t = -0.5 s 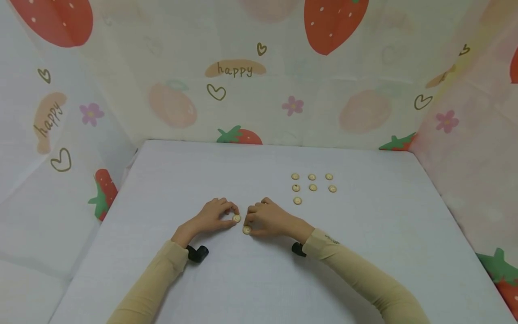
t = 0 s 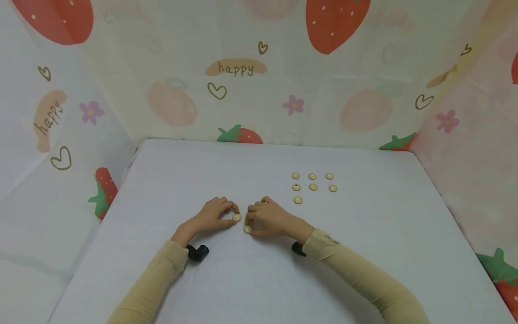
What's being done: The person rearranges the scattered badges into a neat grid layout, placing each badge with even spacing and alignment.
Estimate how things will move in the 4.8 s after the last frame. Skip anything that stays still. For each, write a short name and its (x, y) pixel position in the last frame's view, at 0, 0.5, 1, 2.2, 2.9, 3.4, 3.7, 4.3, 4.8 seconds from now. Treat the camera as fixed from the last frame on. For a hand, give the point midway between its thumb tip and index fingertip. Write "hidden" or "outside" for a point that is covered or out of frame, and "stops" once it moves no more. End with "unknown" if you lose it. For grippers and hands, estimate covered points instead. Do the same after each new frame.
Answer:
small round gold badge: (248, 229) (259, 222) (273, 214) (315, 203) (335, 200) stops
right hand: (246, 224) (257, 217) (271, 210) (309, 200) (328, 198) stops

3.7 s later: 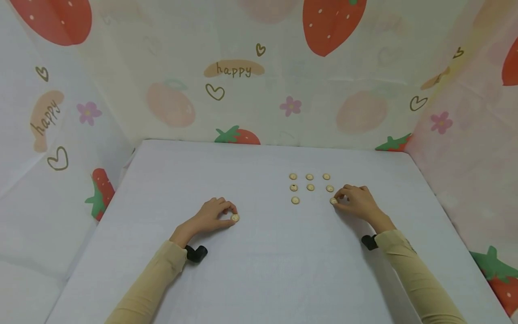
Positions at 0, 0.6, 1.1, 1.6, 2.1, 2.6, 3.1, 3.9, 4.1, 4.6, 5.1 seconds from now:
small round gold badge: (235, 217) (235, 217) (241, 215) (255, 212) (276, 210) (297, 207) (310, 201) (315, 200) stops
left hand: (235, 214) (234, 214) (240, 212) (253, 209) (272, 207) (292, 204) (304, 198) stops

